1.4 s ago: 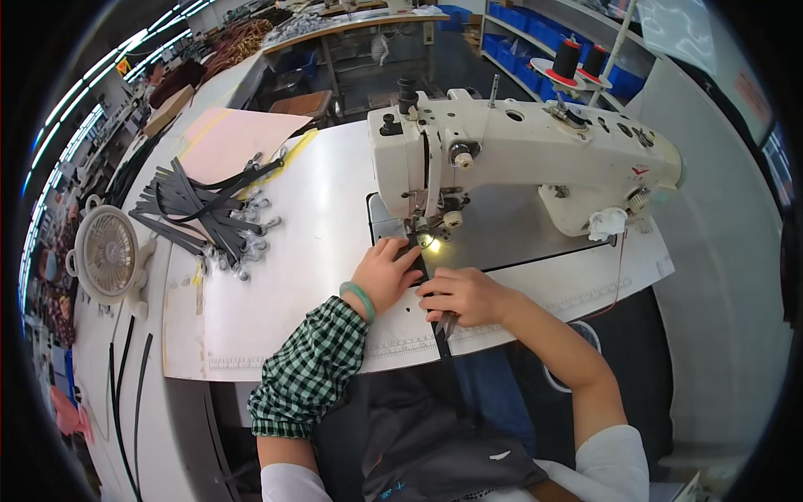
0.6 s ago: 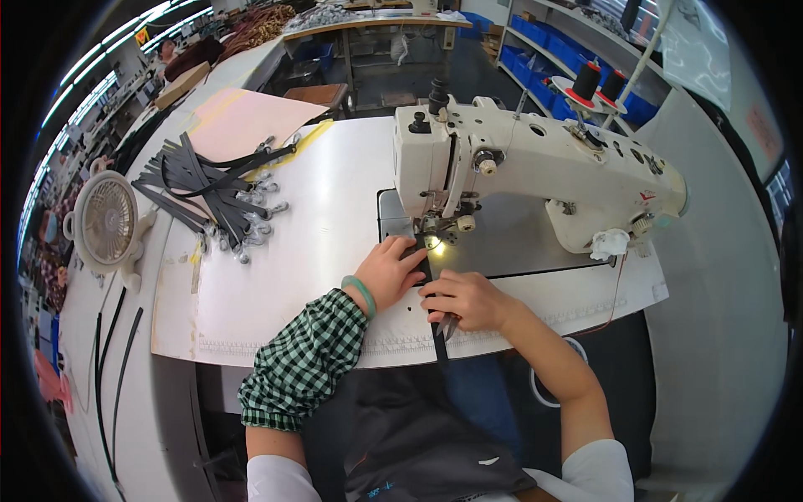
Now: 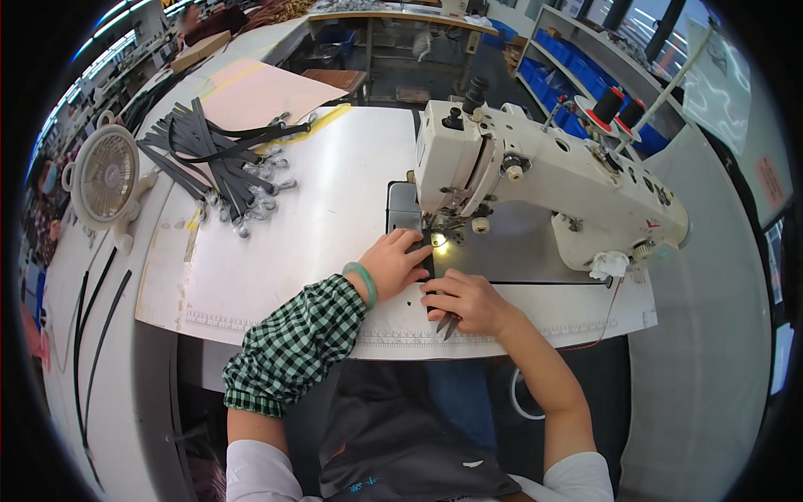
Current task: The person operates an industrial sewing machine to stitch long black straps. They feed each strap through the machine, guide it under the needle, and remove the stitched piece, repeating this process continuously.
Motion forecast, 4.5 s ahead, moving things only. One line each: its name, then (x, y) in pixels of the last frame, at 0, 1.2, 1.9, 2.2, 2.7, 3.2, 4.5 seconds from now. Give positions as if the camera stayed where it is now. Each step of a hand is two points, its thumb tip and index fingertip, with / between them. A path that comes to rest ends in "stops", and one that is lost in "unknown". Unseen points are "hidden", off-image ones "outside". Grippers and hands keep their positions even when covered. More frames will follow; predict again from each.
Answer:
black strap with metal clasp: (428, 257) (424, 238) (413, 192) (408, 174) (401, 145) (363, 171) (359, 171)
metal thread snips: (448, 324) (475, 328) (538, 311) (690, 231) (690, 249) hidden hidden
left hand: (421, 274)/(431, 247) (415, 253)/(421, 246) (412, 216)/(418, 213) (404, 217)/(409, 215) (412, 215)/(412, 209) (410, 234)/(406, 229) (410, 231)/(407, 225)
right hand: (433, 316)/(430, 303) (462, 318)/(463, 307) (526, 287)/(529, 279) (688, 219)/(689, 214) (686, 239)/(679, 238) (684, 234)/(677, 238) (682, 233)/(675, 236)

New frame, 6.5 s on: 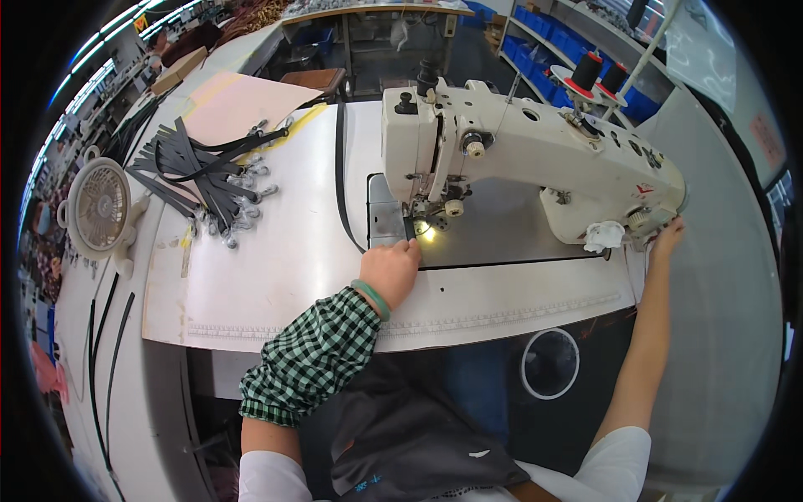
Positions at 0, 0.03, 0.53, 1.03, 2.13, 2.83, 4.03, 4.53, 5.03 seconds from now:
black strap with metal clasp: (341, 201) (340, 201) (357, 222) (343, 303) (429, 344) (419, 269) (418, 262) (417, 256) (417, 251)
metal thread snips: hidden hidden (557, 279) (438, 302) (437, 321) (442, 317) stops
left hand: (413, 255)/(412, 248) (412, 256)/(410, 248) (424, 291)/(419, 277) (438, 349)/(432, 332) (425, 389)/(406, 382) (408, 277)/(414, 254) (411, 267)/(412, 239) stops
right hand: (681, 217)/(675, 214) (682, 217)/(676, 214) (550, 263)/(551, 259) (434, 292)/(419, 281) (425, 313)/(425, 306) (429, 309)/(424, 303) (432, 306)/(426, 300) stops

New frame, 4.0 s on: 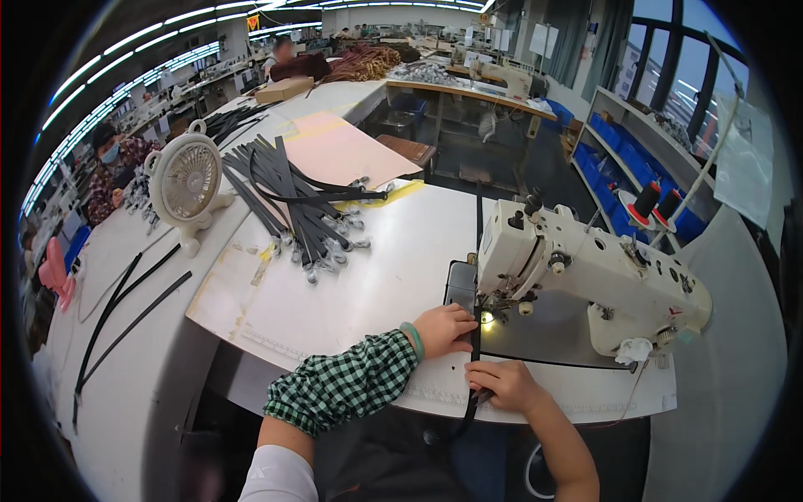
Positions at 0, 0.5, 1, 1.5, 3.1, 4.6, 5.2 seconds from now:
black strap with metal clasp: (476, 345) (476, 340) (477, 336) (475, 339) (473, 308) stops
metal thread snips: (484, 395) (485, 396) (485, 394) (479, 397) (700, 335) hidden hidden
left hand: (467, 348)/(475, 324) (468, 349)/(477, 322) (468, 349)/(476, 321) (463, 348)/(471, 324) (465, 329)/(471, 318) stops
right hand: (477, 385)/(475, 378) (482, 384)/(475, 379) (482, 384)/(476, 377) (474, 386)/(474, 379) (688, 322)/(688, 311) (714, 314)/(712, 317) (713, 319)/(706, 320)

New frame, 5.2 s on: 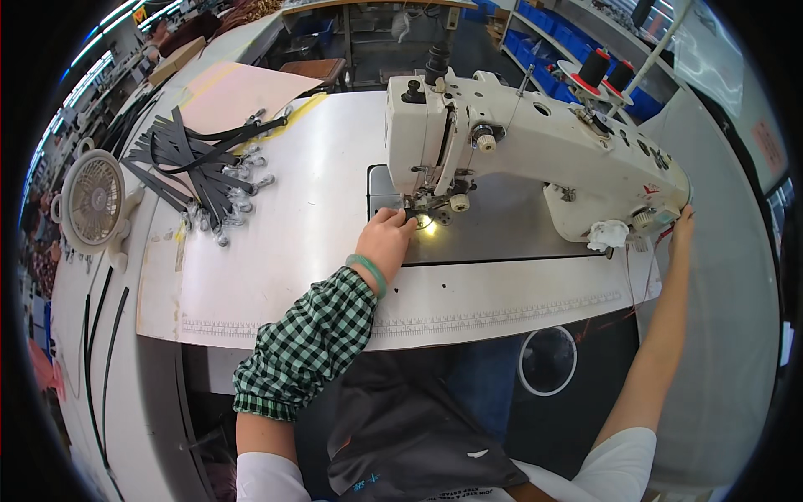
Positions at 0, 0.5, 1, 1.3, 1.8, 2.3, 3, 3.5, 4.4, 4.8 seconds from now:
black strap with metal clasp: (410, 213) (410, 213) (409, 212) (409, 212) (409, 213) (411, 210) (410, 208) (406, 208) (368, 132) (373, 138)
black strap with metal clasp: hidden hidden hidden hidden hidden hidden hidden hidden (178, 179) (186, 197)
left hand: (404, 233)/(411, 221) (407, 233)/(411, 220) (404, 233)/(409, 221) (402, 233)/(410, 220) (404, 233)/(407, 224) (405, 230)/(409, 221) (402, 232)/(405, 223) (396, 235)/(405, 220) (361, 193)/(362, 175) (231, 266)/(234, 260)
right hand: (689, 202)/(680, 202) (690, 204)/(681, 204) (690, 189)/(686, 196) (688, 193)/(681, 199) (691, 192)/(689, 195) (689, 206)/(680, 205) (688, 204)/(679, 205) (681, 215)/(673, 209) (681, 206)/(675, 203) (637, 250)/(621, 245)

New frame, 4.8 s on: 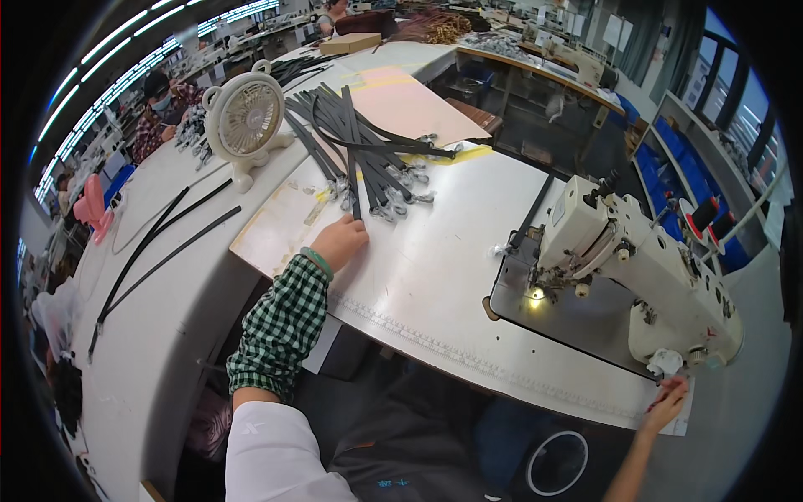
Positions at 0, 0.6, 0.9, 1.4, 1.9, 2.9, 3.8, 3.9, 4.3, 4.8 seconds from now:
black strap with metal clasp: (351, 169) (469, 376) (481, 373) (489, 354) (482, 347) (493, 362) (493, 361) (496, 360) (493, 357) (498, 361)
metal thread snips: (657, 402) (463, 430) (468, 435) hidden hidden hidden hidden hidden hidden hidden
sewing machine handwheel: (733, 341) (733, 341) (733, 341) (733, 341) (734, 342) (738, 349) (737, 347) (738, 353) (735, 346) (740, 356)
left hand: (360, 247)/(366, 245) (469, 298)/(478, 302) (464, 301)/(489, 279) (501, 307)/(511, 291) (502, 297)/(515, 288) (506, 301)/(524, 293) stops
right hand: (682, 386)/(672, 378) (449, 428)/(437, 431) (453, 431)/(445, 436) (650, 389)/(662, 377) (745, 330)/(742, 335) (739, 351)/(734, 354) (731, 363)/(724, 366) (726, 371)/(720, 370) (739, 353)/(734, 353) (726, 371)/(724, 373)

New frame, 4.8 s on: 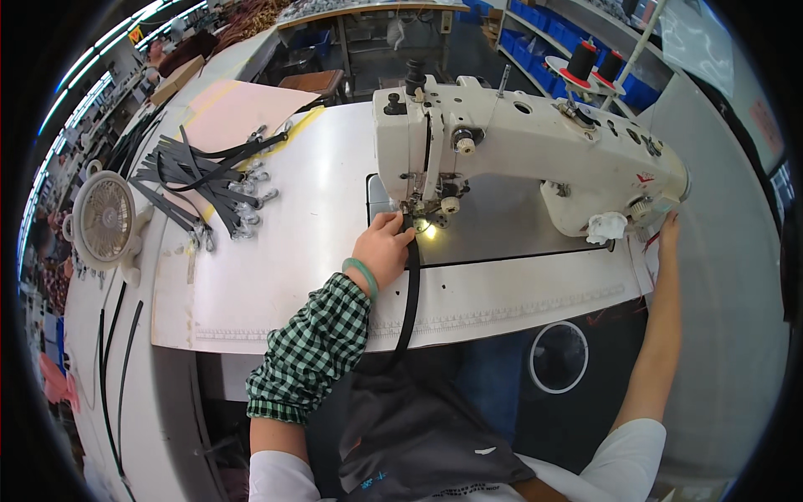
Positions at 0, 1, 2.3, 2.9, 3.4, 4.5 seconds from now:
black strap with metal clasp: (410, 314) (396, 323) (405, 313) (415, 319) (423, 326) (416, 294)
metal thread snips: hidden hidden hidden (521, 272) (434, 316) (458, 286)
sewing machine handwheel: (683, 182) (668, 171) (681, 180) (674, 177) stops
left hand: (395, 248)/(409, 232) (381, 244)/(397, 229) (393, 239)/(406, 225) (397, 262)/(410, 243) (388, 259)/(406, 243) (373, 157)/(364, 136)
right hand: (674, 201)/(674, 203) (673, 154)/(679, 162) (676, 200)/(668, 198) (511, 254)/(512, 251) (420, 315)/(420, 303) (434, 290)/(433, 266)

